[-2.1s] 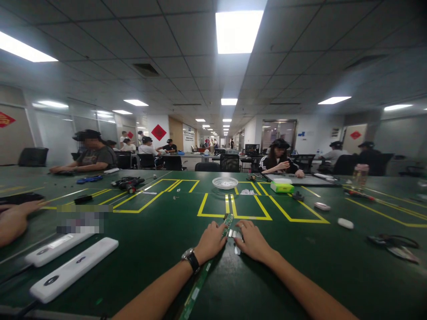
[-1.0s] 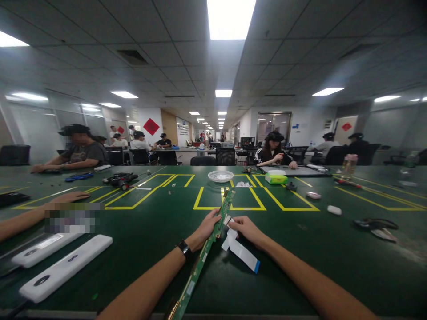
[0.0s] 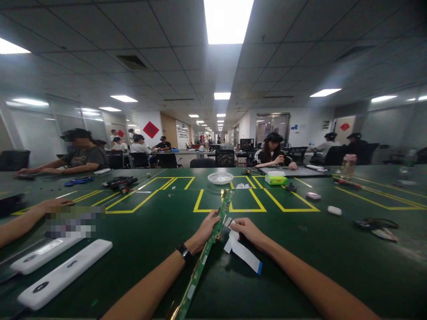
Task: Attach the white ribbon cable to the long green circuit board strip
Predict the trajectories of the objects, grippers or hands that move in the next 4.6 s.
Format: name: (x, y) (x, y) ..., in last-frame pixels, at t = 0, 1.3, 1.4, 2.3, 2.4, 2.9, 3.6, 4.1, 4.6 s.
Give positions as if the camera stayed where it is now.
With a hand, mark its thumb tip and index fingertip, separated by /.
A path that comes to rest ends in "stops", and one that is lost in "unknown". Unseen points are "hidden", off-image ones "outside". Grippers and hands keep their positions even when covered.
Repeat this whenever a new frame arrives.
left hand: (221, 216)/(222, 214) (222, 216)/(223, 214) (222, 217)/(223, 214) (222, 216)/(223, 214) (222, 216)/(222, 214) (222, 215)/(222, 214) (226, 222)/(227, 215) (228, 223)/(229, 219) (222, 216)/(226, 219)

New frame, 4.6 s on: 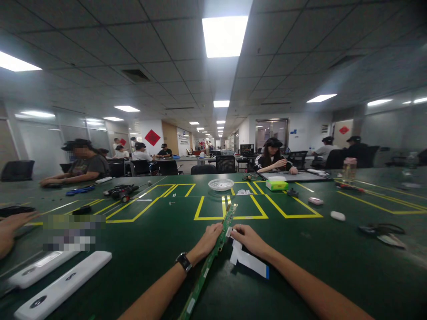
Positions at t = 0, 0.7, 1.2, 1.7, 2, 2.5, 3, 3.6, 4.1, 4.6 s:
long green circuit board strip: (213, 254) (221, 244) (232, 227) (231, 227) (227, 229) (225, 229) (223, 229) (221, 232) (219, 232) (209, 246)
white ribbon cable with blue tip: (247, 260) (252, 245) (245, 236) (245, 235) (240, 238) (244, 247) (245, 245) (245, 246) (246, 241) (240, 240)
left hand: (223, 224)/(227, 226) (216, 220)/(214, 213) (219, 222)/(220, 215) (217, 219)/(218, 214) (219, 221)/(220, 216) (219, 221)/(221, 216) (220, 223)/(223, 218) (213, 216)/(217, 213) (211, 216)/(216, 217) (212, 223)/(217, 223)
right hand: (230, 232)/(232, 237) (245, 230)/(242, 229) (245, 232)/(242, 227) (245, 230)/(242, 226) (240, 231)/(237, 227) (240, 234)/(234, 231) (239, 233)/(237, 229) (239, 235)/(234, 229) (242, 232)/(237, 227) (241, 234)/(233, 230)

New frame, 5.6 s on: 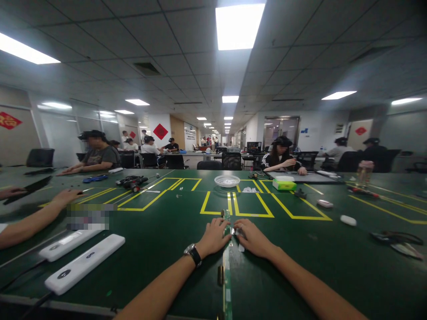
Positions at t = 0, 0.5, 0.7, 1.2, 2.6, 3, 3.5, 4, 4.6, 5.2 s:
long green circuit board strip: (226, 253) (223, 254) (222, 253) (218, 251) (218, 247) (218, 247) (218, 249) (218, 249) (217, 251) (221, 251)
white ribbon cable with blue tip: (242, 247) (243, 247) (246, 251) (247, 257) (246, 260) (246, 261) (247, 261) (246, 261) (251, 260) (253, 258)
left hand: (231, 236)/(231, 223) (230, 236)/(232, 221) (229, 233)/(232, 216) (228, 221)/(227, 212) (226, 218)/(226, 209) (227, 218)/(227, 209) (227, 219)/(227, 211) (227, 219)/(228, 211) (230, 221)/(234, 213) (231, 221)/(234, 213)
right hand: (240, 236)/(233, 230) (239, 235)/(237, 230) (239, 235)/(239, 232) (234, 229)/(241, 238) stops

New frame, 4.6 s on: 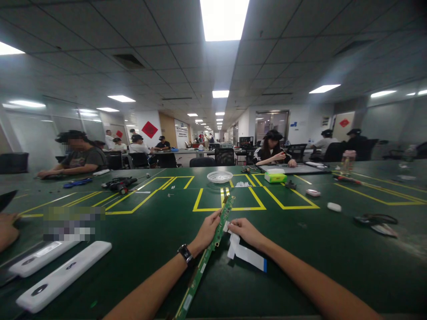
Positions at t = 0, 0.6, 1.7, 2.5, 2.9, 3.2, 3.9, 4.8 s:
long green circuit board strip: (210, 248) (213, 247) (214, 245) (219, 239) (232, 225) (223, 233) (219, 240) (217, 239)
white ribbon cable with blue tip: (244, 253) (246, 251) (246, 248) (252, 239) (253, 227) (245, 229) (243, 233) (240, 231)
left hand: (222, 217)/(226, 209) (222, 217)/(226, 208) (220, 217)/(223, 212) (211, 209)/(213, 206) (213, 214)/(215, 208) (212, 214)/(216, 208) (215, 219)/(220, 216) (215, 219)/(219, 215)
right hand: (227, 226)/(234, 233) (228, 224)/(234, 233) (229, 222)/(232, 229) (240, 222)/(241, 223) (249, 217)/(249, 218) (242, 223)/(238, 220) (241, 224)/(239, 222) (239, 222)/(236, 221)

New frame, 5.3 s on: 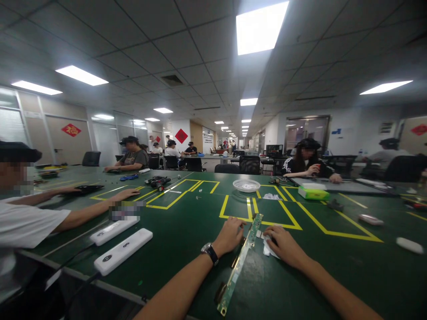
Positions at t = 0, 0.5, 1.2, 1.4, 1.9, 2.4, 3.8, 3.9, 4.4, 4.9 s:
white ribbon cable with blue tip: (269, 250) (269, 248) (267, 257) (269, 252) (267, 254) (266, 258) (272, 267) (274, 268) (274, 269) (273, 274)
left hand: (242, 229)/(247, 227) (241, 228)/(247, 227) (242, 228)/(248, 226) (241, 228)/(247, 226) (242, 228)/(247, 226) (242, 230)/(247, 223) (247, 237)/(249, 220) (248, 236)/(246, 219) (251, 227)/(247, 218) (250, 228)/(247, 217)
right hand: (267, 240)/(263, 237) (268, 237)/(263, 236) (265, 245)/(256, 242) (266, 241)/(260, 238) (265, 243)/(257, 239) (263, 245)/(256, 241) (263, 245)/(261, 241) (262, 243)/(262, 241) (258, 237)/(261, 241) (256, 237)/(259, 241)

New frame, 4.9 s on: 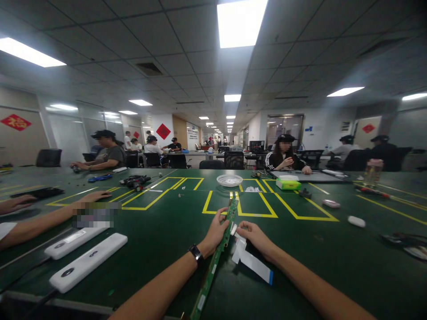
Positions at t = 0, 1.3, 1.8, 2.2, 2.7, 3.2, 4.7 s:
long green circuit board strip: (218, 250) (221, 251) (223, 250) (227, 249) (234, 235) (230, 231) (233, 226)
white ribbon cable with blue tip: (250, 260) (253, 254) (254, 255) (258, 247) (255, 237) (250, 235) (255, 230)
left hand: (231, 221)/(228, 210) (235, 224)/(233, 212) (235, 225)/(237, 218) (223, 221)/(223, 212) (223, 221)/(225, 212) (221, 218)/(223, 210) (219, 213)/(223, 213)
right hand: (236, 228)/(239, 232) (238, 228)/(242, 230) (238, 229)/(241, 233) (250, 226)/(251, 226) (254, 226)/(252, 226) (251, 228)/(247, 224) (257, 224)/(253, 221)

